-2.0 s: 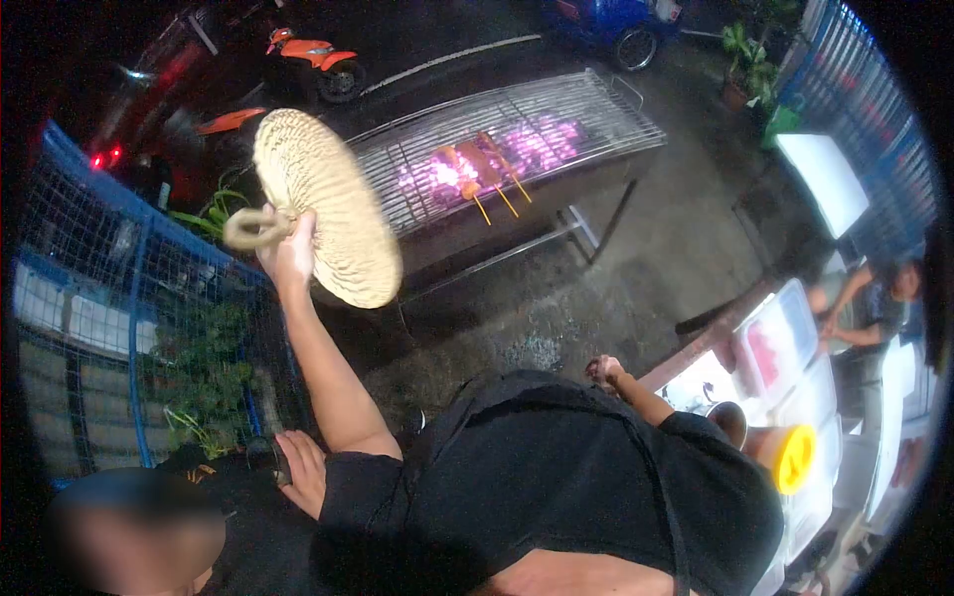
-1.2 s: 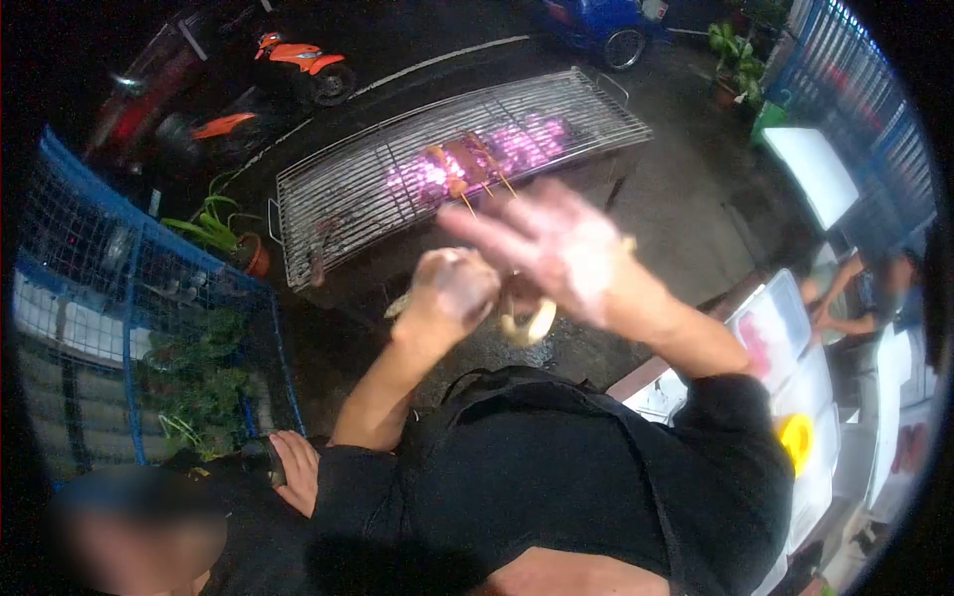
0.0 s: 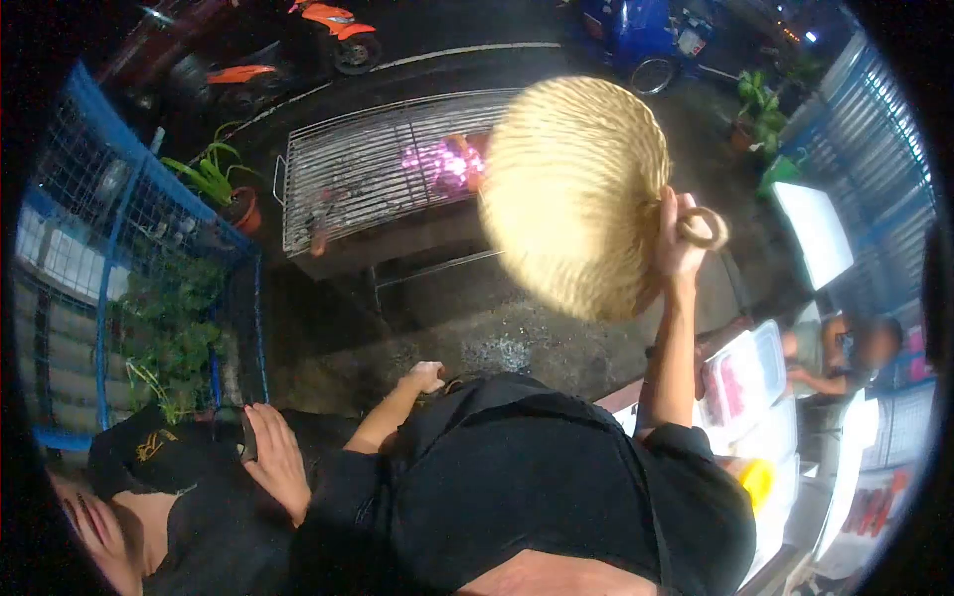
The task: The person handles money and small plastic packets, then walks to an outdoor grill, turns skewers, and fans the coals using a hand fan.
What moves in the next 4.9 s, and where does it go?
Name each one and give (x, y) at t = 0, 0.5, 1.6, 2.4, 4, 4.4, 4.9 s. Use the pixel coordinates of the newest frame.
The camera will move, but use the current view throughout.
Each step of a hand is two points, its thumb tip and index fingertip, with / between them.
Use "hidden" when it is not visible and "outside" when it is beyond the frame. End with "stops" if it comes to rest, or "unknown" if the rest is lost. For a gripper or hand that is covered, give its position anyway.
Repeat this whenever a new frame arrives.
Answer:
woven straw hand fan: (578, 200) (576, 196) (573, 202) (618, 197) (554, 153) (613, 157) (580, 179)
left hand: (443, 386)/(443, 371) (431, 387)/(433, 374) (432, 387)/(430, 374) (431, 380)/(432, 370) (248, 447)/(247, 409) (283, 425)/(301, 390) (420, 395)/(420, 370)
right hand: (670, 195)/(667, 209) (676, 190)/(666, 208) (663, 192)/(663, 212) (684, 197)/(680, 195) (648, 145)/(643, 139) (667, 145)/(670, 152) (673, 170)/(669, 169)

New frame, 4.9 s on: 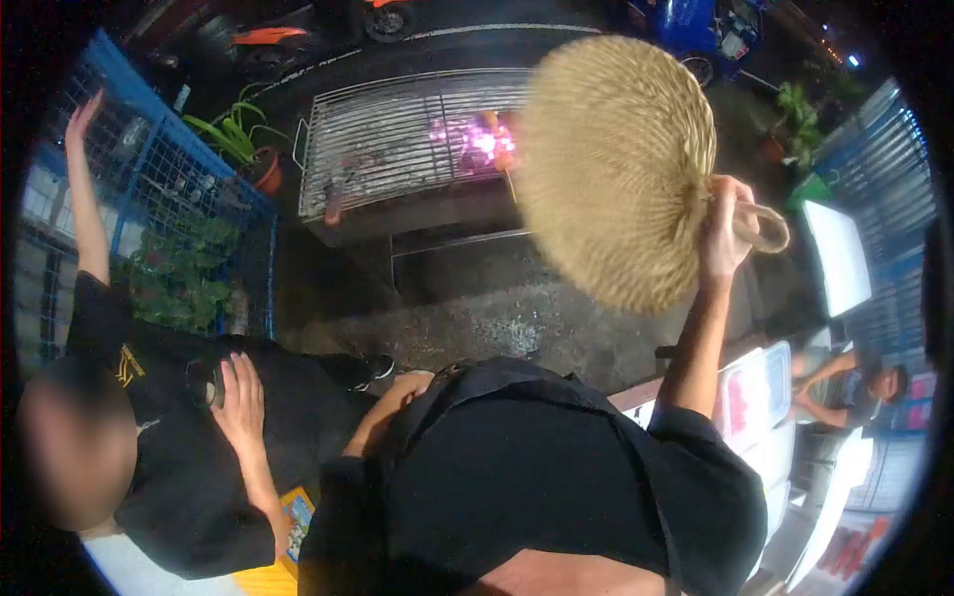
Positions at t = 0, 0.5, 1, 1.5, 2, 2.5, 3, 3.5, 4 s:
woven straw hand fan: (619, 174) (658, 203) (621, 203) (690, 219) (634, 212) (718, 218) (649, 212) (688, 219) (662, 218)
left hand: (417, 382)/(421, 356) (417, 391)/(422, 366) (424, 403)/(428, 378) (439, 406)/(442, 380) (438, 415)/(441, 390) (433, 429)/(435, 404) (444, 409)/(447, 403) (430, 417)/(430, 415) (439, 413)/(436, 411)
right hand: (720, 180)/(715, 179) (704, 201)/(706, 200) (742, 213)/(736, 212) (738, 214)/(740, 212) (761, 224)/(753, 219) (767, 217)/(767, 218) (783, 228)/(774, 223) (763, 227)/(760, 225) (764, 234)/(754, 228)

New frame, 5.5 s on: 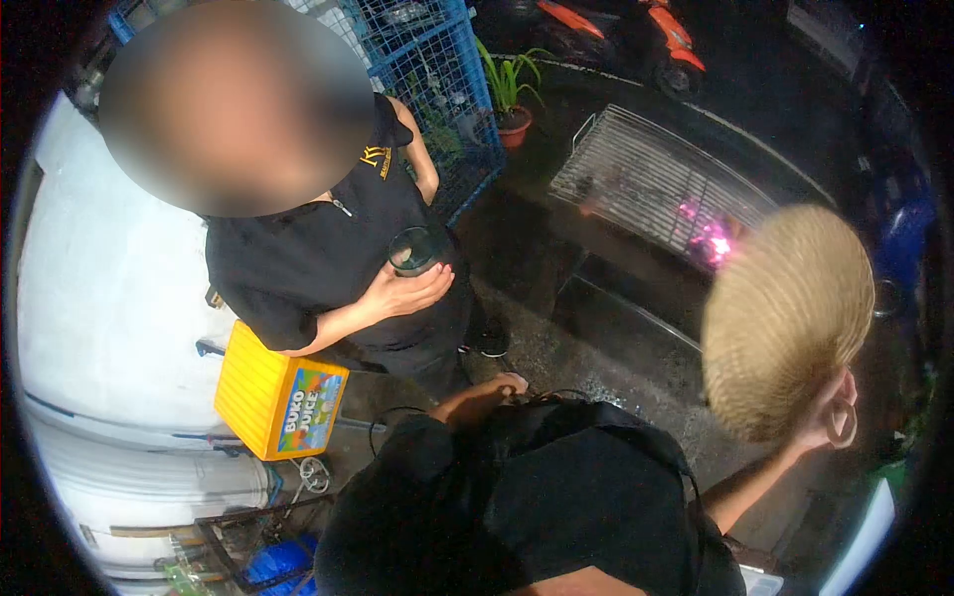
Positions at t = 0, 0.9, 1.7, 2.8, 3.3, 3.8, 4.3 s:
woven straw hand fan: (787, 322) (788, 332) (789, 337) (809, 344) (820, 353) (810, 333) (825, 381)
left hand: (529, 400)/(527, 396) (508, 393)/(520, 393) (530, 395)/(527, 395) (544, 392)/(535, 388) (552, 393)/(545, 387) stops
right hand: (842, 374)/(846, 369) (846, 382)/(845, 377) (849, 395)/(848, 386) (852, 385)/(851, 389) (866, 382)/(862, 381) (866, 387)/(866, 386) (857, 384)/(857, 384)

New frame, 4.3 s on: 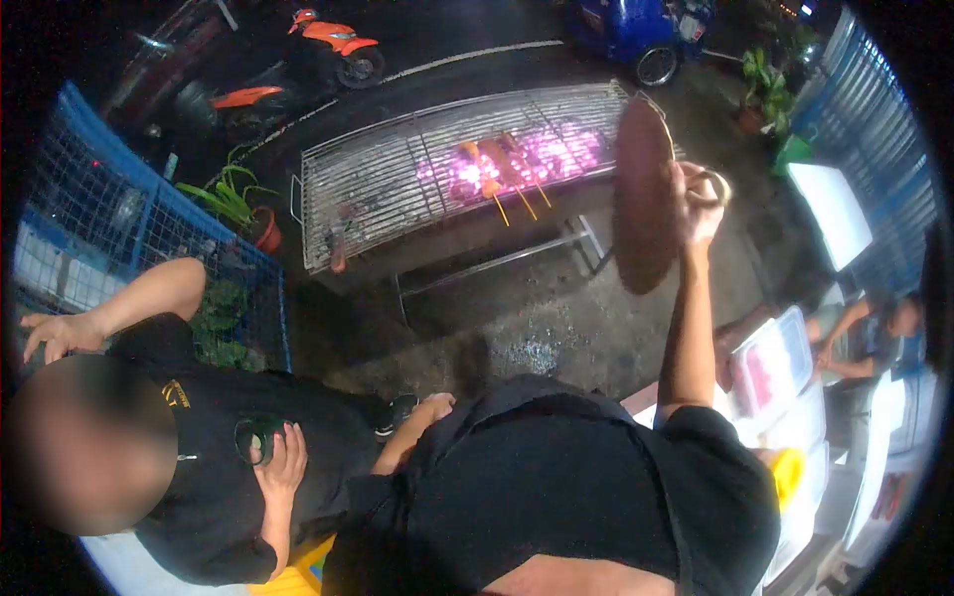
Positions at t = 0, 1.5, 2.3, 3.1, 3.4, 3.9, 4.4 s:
woven straw hand fan: (645, 195) (606, 194) (566, 199) (590, 331) (566, 377) (538, 386) (629, 428)
left hand: (460, 406)/(454, 404) (461, 420)/(457, 413) (457, 422)/(454, 413) (512, 346)/(495, 298) (530, 361)/(540, 336) (532, 363)/(541, 355) (621, 384)/(639, 365)
right hand: (679, 167)/(680, 166) (706, 185)/(705, 176) (691, 179)/(686, 173) (589, 317)/(595, 298) (545, 370)/(544, 345) (566, 388)/(559, 366) (703, 486)/(708, 475)

